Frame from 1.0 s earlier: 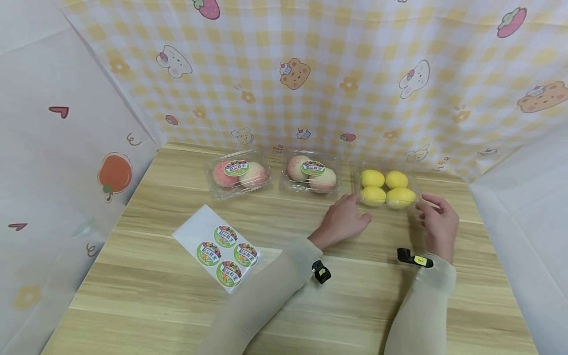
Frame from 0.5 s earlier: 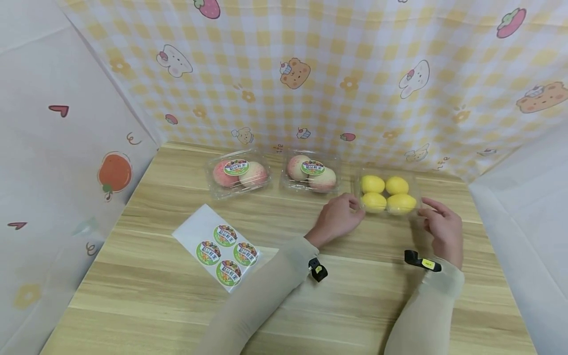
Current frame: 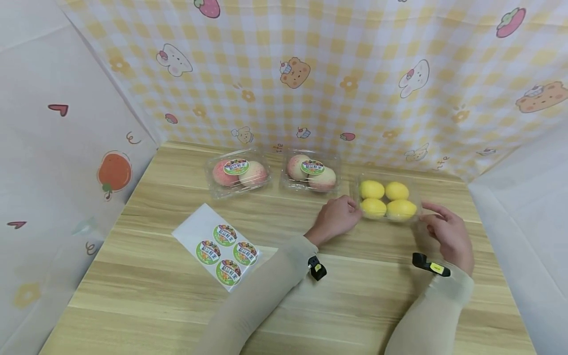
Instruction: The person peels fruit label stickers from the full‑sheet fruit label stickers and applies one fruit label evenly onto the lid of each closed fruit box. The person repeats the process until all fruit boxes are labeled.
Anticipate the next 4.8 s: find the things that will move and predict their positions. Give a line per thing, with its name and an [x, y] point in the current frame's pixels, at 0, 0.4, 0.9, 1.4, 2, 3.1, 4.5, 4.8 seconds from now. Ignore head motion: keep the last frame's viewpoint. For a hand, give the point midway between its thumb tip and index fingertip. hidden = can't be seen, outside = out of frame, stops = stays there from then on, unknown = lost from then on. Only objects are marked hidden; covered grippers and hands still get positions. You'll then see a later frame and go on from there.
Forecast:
clear plastic box of lemons: [387, 198] [388, 202] [387, 207] [385, 210] [379, 216] [354, 223] [321, 220] [318, 220]
left hand: [358, 210] [356, 211] [354, 217] [354, 221] [349, 229] [321, 236] [285, 230] [281, 230]
right hand: [420, 210] [420, 214] [419, 218] [418, 219] [415, 222] [390, 227] [354, 231] [351, 232]

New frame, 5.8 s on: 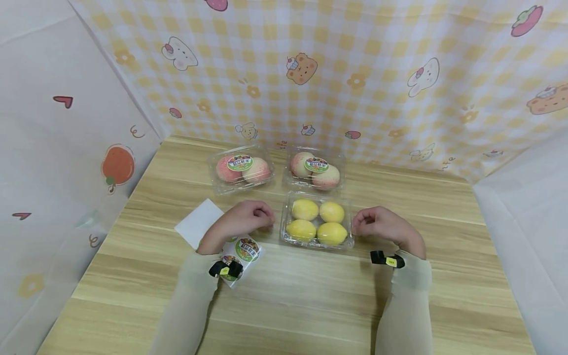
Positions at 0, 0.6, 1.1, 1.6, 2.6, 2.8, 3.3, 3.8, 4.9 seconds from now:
white sheet of fruit labels: [216, 241] [216, 241] [216, 241] [222, 246] [226, 243] [228, 243] [231, 241] [234, 227] [264, 215]
round fruit label sticker: [227, 231] [227, 231] [227, 231] [229, 231] [229, 227] [229, 227] [233, 229] [232, 213] [261, 197]
left hand: [270, 221] [230, 227] [212, 221] [220, 227] [217, 227] [218, 228] [221, 228] [219, 217] [247, 199]

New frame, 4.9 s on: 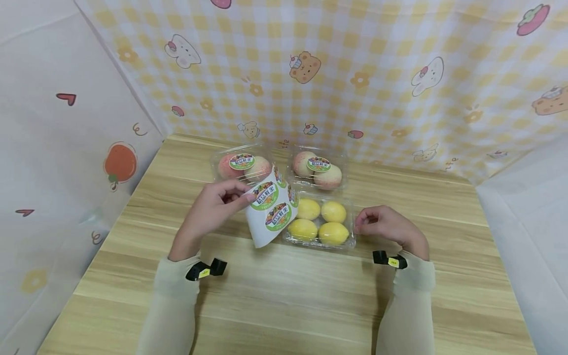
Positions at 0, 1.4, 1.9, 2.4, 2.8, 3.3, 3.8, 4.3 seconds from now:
white sheet of fruit labels: [267, 212] [313, 233] [308, 227] [308, 225] [308, 225] [312, 217] [309, 214] [306, 212]
round fruit label sticker: [264, 195] [307, 222] [301, 229] stops
left hand: [249, 198] [294, 223] [297, 222] [297, 222] [299, 221] [296, 220] [300, 219] [294, 214]
right hand: [355, 230] [309, 216] [300, 226] [302, 224] [303, 224] [305, 222] stops

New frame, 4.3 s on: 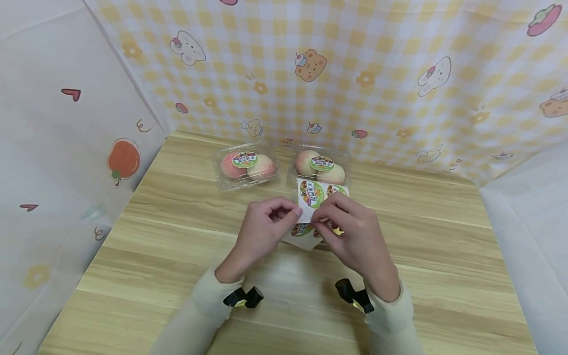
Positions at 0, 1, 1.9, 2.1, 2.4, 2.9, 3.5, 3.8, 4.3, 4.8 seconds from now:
white sheet of fruit labels: [311, 212] [285, 200] [253, 195] [243, 187] [225, 178] [201, 183] [191, 197] [195, 200] stops
round fruit label sticker: [304, 228] [299, 218] [300, 220] [301, 219] [302, 217] [304, 216] [305, 215] [306, 215] [310, 214] [311, 213]
left hand: [298, 213] [272, 197] [232, 182] [218, 180] [201, 177] [174, 176] [164, 188] [168, 194] [164, 200] [155, 185]
right hand: [312, 223] [311, 225] [315, 223] [316, 222] [318, 221] [319, 220] [321, 220] [322, 219] stops

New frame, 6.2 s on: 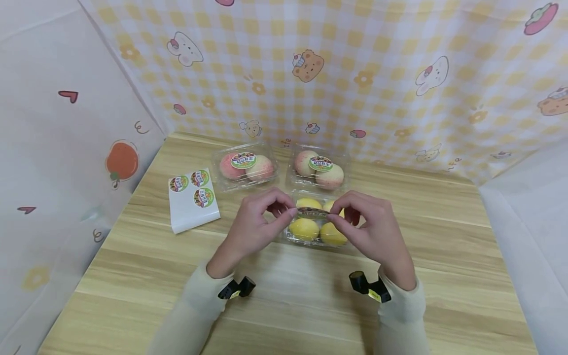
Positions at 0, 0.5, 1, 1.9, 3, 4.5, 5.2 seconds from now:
round fruit label sticker: [313, 212] [316, 208] [325, 203] [324, 210] stops
left hand: [292, 212] [296, 207] [306, 199] [309, 205] [311, 210] stops
right hand: [327, 217] [332, 212] [338, 205] [336, 209] [333, 213] stops

